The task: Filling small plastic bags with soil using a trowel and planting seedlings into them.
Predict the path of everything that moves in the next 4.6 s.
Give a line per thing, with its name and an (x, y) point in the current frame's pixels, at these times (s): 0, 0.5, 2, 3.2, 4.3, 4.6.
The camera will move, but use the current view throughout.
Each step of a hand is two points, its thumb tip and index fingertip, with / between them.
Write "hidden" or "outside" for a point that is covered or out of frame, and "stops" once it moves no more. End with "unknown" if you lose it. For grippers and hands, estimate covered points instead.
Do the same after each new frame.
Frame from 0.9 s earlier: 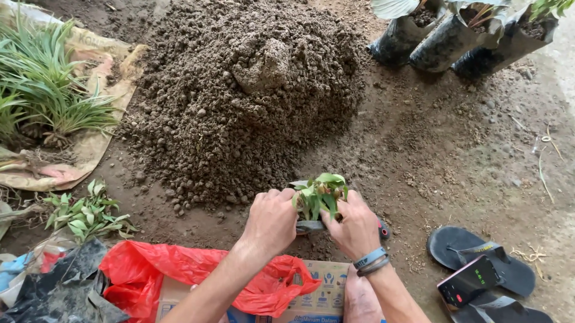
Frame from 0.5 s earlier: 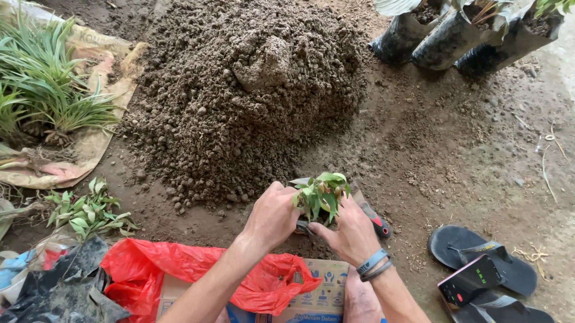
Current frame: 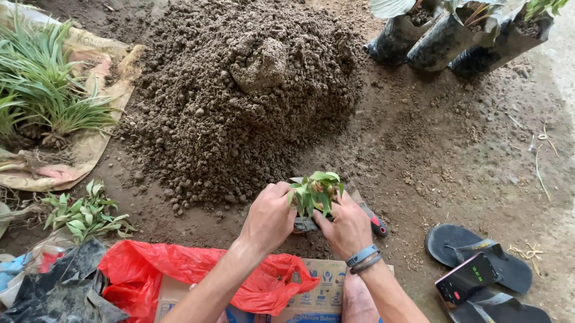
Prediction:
leafy green seedling: (316, 193) (327, 200) (325, 197) (330, 199) (323, 195) (329, 201)
right hand: (315, 211)/(315, 204) (318, 210)/(323, 208) (333, 212)/(327, 208) (316, 212)/(325, 206) (317, 206)/(320, 201) (320, 202)/(320, 203)

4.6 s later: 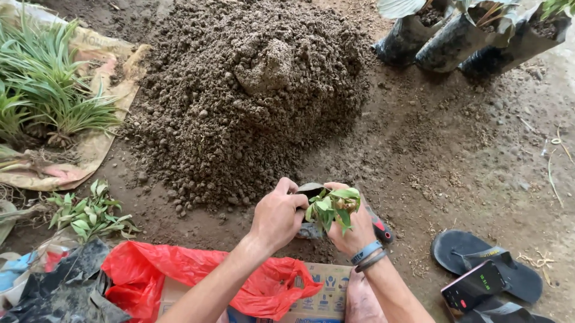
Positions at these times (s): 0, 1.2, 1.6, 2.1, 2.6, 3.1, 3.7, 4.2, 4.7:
trowel with red and black handle: (375, 221) (369, 214) (368, 183) (371, 109) (377, 124) (360, 132) (359, 161) (351, 165) (345, 159)
left hand: (302, 208)/(302, 215) (296, 205)/(306, 196) (300, 196)/(310, 193) (302, 196)/(313, 193) (299, 198)/(308, 194) (298, 203)/(308, 197) (299, 203)/(308, 197) (301, 205)/(309, 195) (306, 206)/(311, 196)
right hand: (324, 206)/(323, 207) (367, 223)/(377, 212) (383, 188)/(381, 182) (380, 108)/(385, 108) (391, 127)/(391, 123) (373, 141)/(372, 139) (368, 170)/(366, 160) (359, 171)/(359, 161) (350, 162)/(351, 155)

